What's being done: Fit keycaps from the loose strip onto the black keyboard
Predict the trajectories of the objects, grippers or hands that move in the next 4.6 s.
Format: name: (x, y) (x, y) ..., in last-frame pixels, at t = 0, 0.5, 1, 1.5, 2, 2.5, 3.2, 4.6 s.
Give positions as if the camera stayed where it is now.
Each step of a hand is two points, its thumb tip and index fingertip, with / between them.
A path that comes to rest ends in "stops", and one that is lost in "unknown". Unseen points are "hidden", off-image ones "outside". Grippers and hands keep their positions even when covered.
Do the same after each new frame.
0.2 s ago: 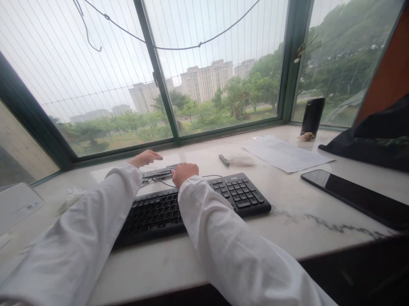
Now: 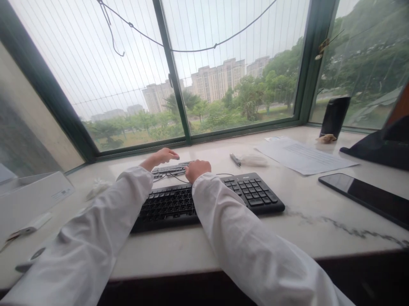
small black keycap: hidden (180, 171) (177, 185) (176, 188) (177, 193) (178, 192) (177, 192) (181, 192)
left hand: (182, 158)/(179, 159) (176, 176)/(177, 177) (173, 184)/(175, 184) (175, 184)/(179, 184) (173, 193)/(178, 190) (174, 193)/(178, 190) (175, 194)/(178, 190) (177, 192)/(178, 185)
right hand: (185, 168)/(191, 171) (179, 171)/(186, 173) (177, 188)/(181, 183) (175, 190)/(180, 185) (179, 194)/(182, 190) (178, 194)/(182, 189) (178, 194)/(181, 189) (179, 192)/(185, 188)

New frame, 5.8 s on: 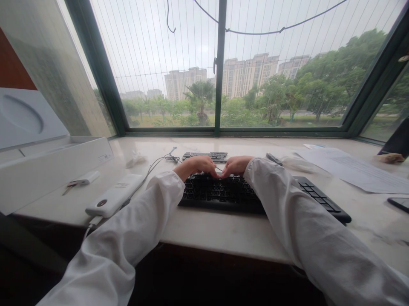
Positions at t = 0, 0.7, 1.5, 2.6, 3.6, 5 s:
left hand: (221, 178)/(215, 174) (220, 180)/(221, 177) (221, 179)/(221, 177) (218, 181)/(212, 173) (199, 161)/(199, 163) (205, 158)/(201, 161)
right hand: (221, 178)/(227, 178) (221, 177)/(223, 175) (221, 176)/(221, 175) (221, 179)/(225, 175) (229, 167)/(233, 167) (211, 152)/(212, 150)

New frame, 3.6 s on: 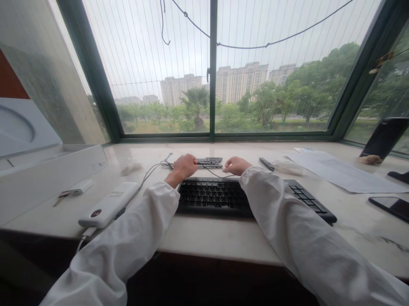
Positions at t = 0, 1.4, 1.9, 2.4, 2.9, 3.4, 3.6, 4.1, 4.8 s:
small black keycap: hidden hidden (207, 159) (207, 159) (206, 152) (224, 168) (221, 176) (220, 182) (219, 184)
left hand: (194, 167)/(194, 169) (200, 163)/(197, 167) (201, 162)/(197, 167) (201, 163)/(198, 168) (201, 162)/(197, 166) (207, 162)/(200, 171) (208, 162)/(199, 172) (212, 166)/(200, 177) (214, 168)/(200, 178)
right hand: (224, 172)/(228, 172) (207, 157)/(208, 155) (205, 158)/(208, 157) (206, 157)/(207, 155) (205, 151)/(206, 151) (224, 168)/(226, 168) (223, 177)/(221, 175) (221, 183)/(221, 180) (221, 185)/(219, 185)

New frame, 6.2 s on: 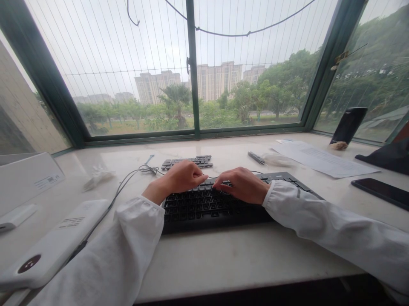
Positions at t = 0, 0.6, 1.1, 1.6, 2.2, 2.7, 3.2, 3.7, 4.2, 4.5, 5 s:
left hand: (207, 177)/(194, 187) (208, 177)/(196, 187) (207, 179)/(196, 187) (210, 179)/(194, 186) (214, 186)/(192, 178) (214, 187)/(201, 177) (205, 175)/(194, 174) (187, 171)/(190, 172) (185, 171)/(188, 170) stops
right hand: (219, 188)/(214, 189) (217, 188)/(214, 186) (217, 188)/(213, 186) (217, 188)/(214, 189) (217, 188)/(218, 184) (217, 188)/(222, 186) (221, 175)/(223, 176) (224, 168)/(226, 167) (204, 157)/(207, 158) (197, 156)/(198, 155) (194, 158)/(195, 156)

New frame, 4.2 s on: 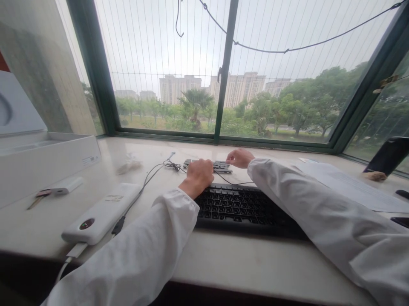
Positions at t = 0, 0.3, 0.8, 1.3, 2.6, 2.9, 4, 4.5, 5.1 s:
small black keycap: hidden hidden (215, 161) (224, 157) (240, 191) (241, 191) stops
left hand: (209, 172)/(210, 172) (208, 172)/(209, 171) (209, 171)/(210, 171) (210, 172)/(213, 172) (217, 175)/(217, 181) (217, 175)/(218, 180) (218, 176)/(218, 182) (245, 190)/(225, 184) (246, 193)/(230, 184)
right hand: (226, 163)/(227, 164) (217, 160)/(217, 159) (213, 161)/(214, 160) (223, 156)/(224, 156) (241, 190)/(240, 190) (241, 190)/(241, 191) (245, 195)/(242, 191) stops

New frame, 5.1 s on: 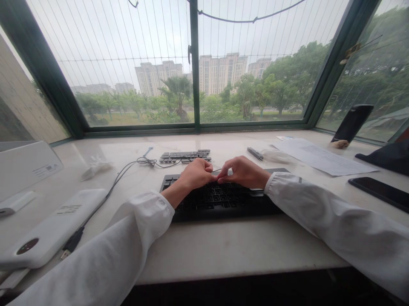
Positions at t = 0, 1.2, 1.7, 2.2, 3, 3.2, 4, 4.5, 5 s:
left hand: (219, 179)/(203, 172) (219, 180)/(205, 169) (219, 180)/(205, 170) (220, 182)/(206, 171) (187, 163)/(189, 165) stops
right hand: (219, 182)/(218, 179) (220, 180)/(233, 178) (221, 181)/(237, 180) (222, 179)/(234, 183) (229, 161)/(238, 166) (220, 155)/(223, 152) (197, 150)/(200, 149) (196, 148)/(199, 149) (194, 143)/(199, 146)

